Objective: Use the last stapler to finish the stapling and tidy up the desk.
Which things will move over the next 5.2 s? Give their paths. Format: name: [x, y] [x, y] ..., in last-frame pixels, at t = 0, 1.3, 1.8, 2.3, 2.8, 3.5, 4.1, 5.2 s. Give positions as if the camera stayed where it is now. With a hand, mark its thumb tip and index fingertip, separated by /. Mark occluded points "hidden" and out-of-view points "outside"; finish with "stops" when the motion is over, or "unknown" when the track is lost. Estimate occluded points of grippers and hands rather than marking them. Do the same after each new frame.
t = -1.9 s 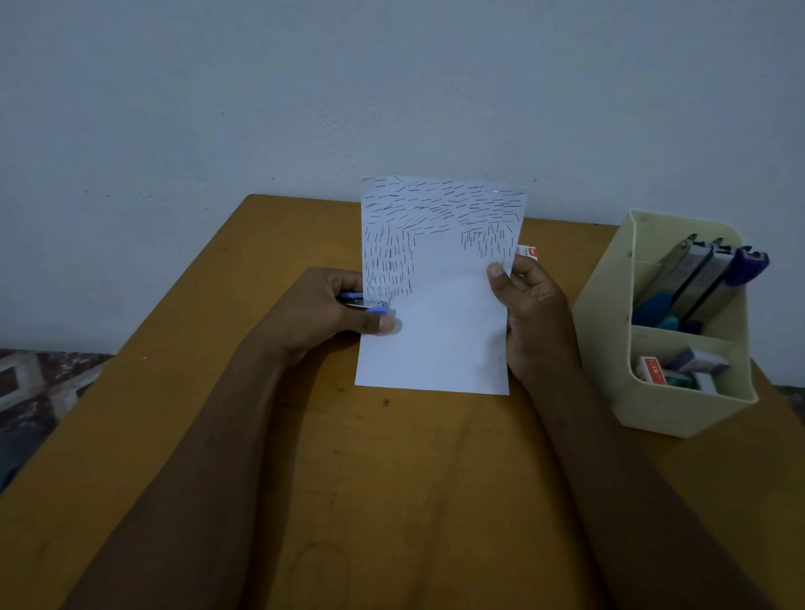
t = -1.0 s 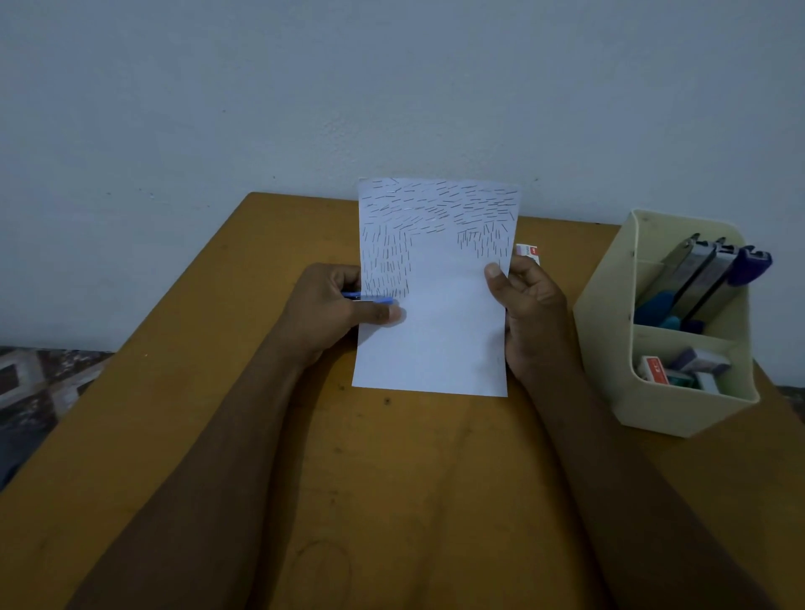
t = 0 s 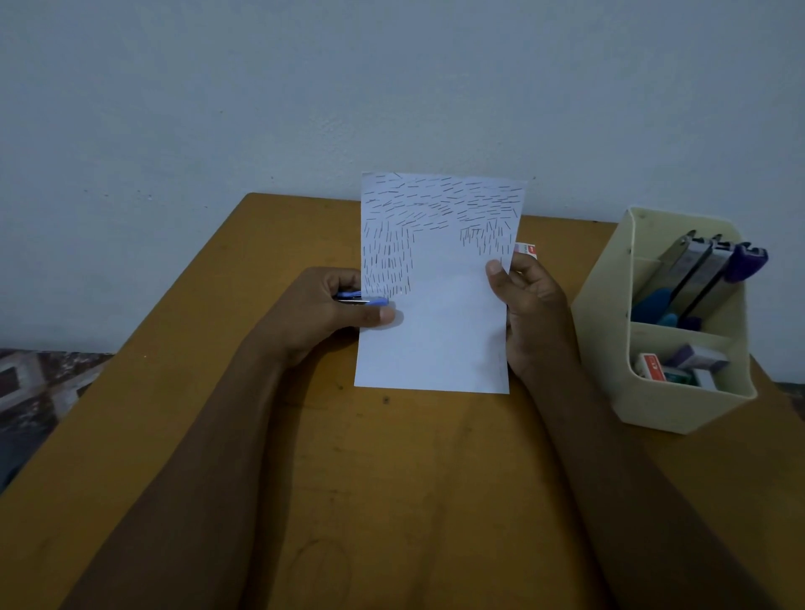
white paper sheets with pen dashes: [438, 284] [435, 287] [441, 284] [437, 295] [432, 321] [419, 331] stops
small light blue stapler: [361, 299] [361, 299] [364, 297] [334, 269] [375, 274] [719, 218] [663, 271] [661, 272]
left hand: [392, 311]/[398, 288] [392, 311]/[394, 289] [395, 311]/[394, 285] [359, 259]/[353, 265] [397, 286]/[383, 252] [689, 235]/[701, 179] [649, 265]/[657, 231] [444, 280]/[431, 266]
right hand: [488, 267]/[484, 254] [485, 268]/[482, 254] [491, 267]/[487, 256] [487, 274]/[485, 269] [481, 294]/[489, 286] [752, 250]/[729, 235] [695, 261]/[697, 227] [508, 267]/[529, 240]

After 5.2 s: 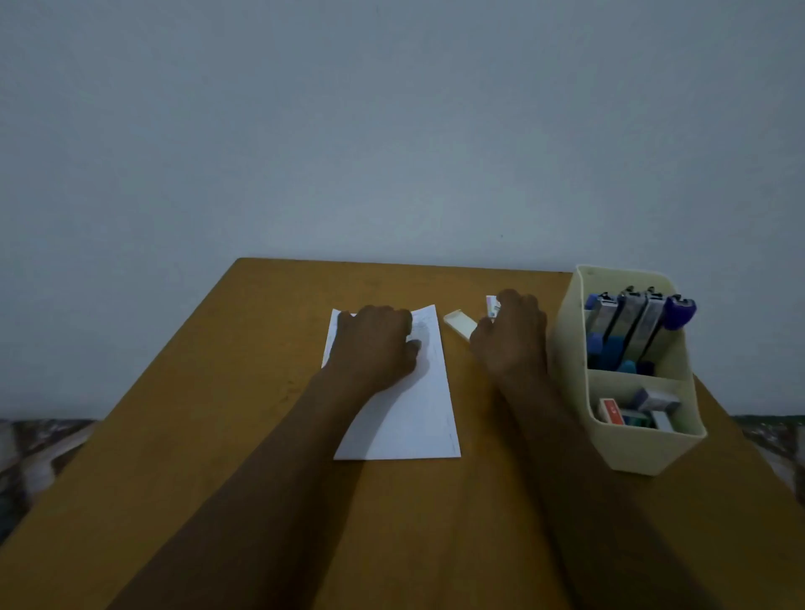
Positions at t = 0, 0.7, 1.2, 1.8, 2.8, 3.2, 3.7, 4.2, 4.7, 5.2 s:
red and white staple box: [493, 306] [493, 306] [487, 313] [445, 332] [427, 350] [424, 354] [415, 349] [440, 340] outside outside
white inner tray of staple box: [460, 323] [466, 329] [429, 313] [393, 326] [402, 349] hidden hidden hidden hidden hidden
left hand: [421, 334]/[409, 321] [457, 330]/[469, 309] [418, 320]/[424, 297] [382, 339]/[391, 309] [412, 359]/[409, 323] [395, 353]/[398, 342] [401, 345]/[402, 338] [422, 352]/[428, 322] outside outside
right hand: [480, 319]/[498, 294] [486, 310]/[510, 293] [470, 314]/[505, 306] [439, 339]/[441, 317] [428, 365]/[427, 337] [423, 367]/[423, 340] [414, 362]/[415, 332] [452, 352]/[443, 316] outside outside

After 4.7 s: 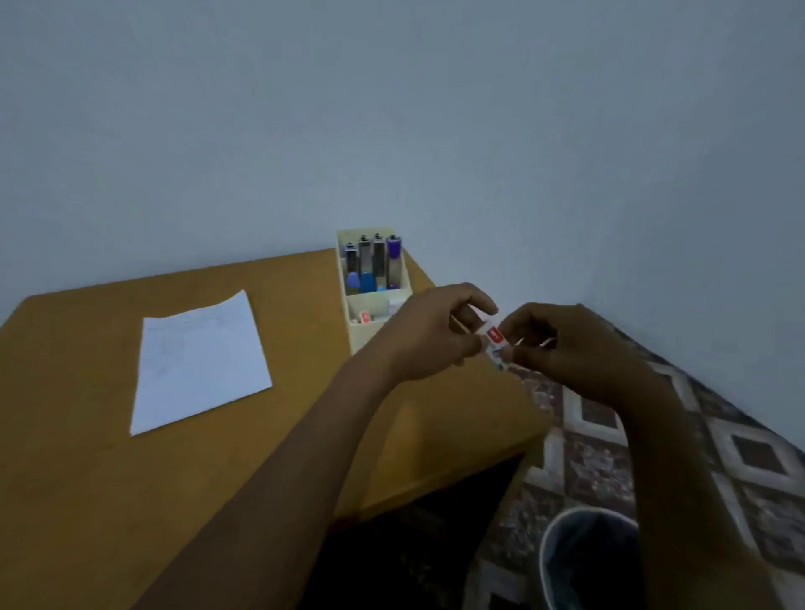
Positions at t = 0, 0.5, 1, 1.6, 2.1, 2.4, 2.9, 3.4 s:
white paper sheets with pen dashes: [199, 358] [199, 358] [199, 358] [199, 358] [219, 350] [232, 371] [228, 369] [229, 363]
red and white staple box: [496, 343] [634, 541] hidden hidden hidden hidden hidden hidden
cream desk organizer: [375, 291] [375, 291] [375, 291] [375, 291] [375, 291] [375, 291] [353, 284] [302, 282]
left hand: [482, 338]/[492, 312] [608, 472]/[625, 438] [527, 354]/[542, 357] [184, 355]/[189, 341] [223, 363]/[211, 362] [239, 367]/[235, 344] [240, 363]/[235, 347] [239, 357]/[234, 339]
right hand: [501, 351]/[495, 336] [657, 516]/[635, 500] [547, 400]/[546, 405] [236, 353]/[230, 357] [281, 300]/[284, 285] [314, 289]/[346, 270] [323, 297]/[338, 276] [272, 294]/[287, 275]

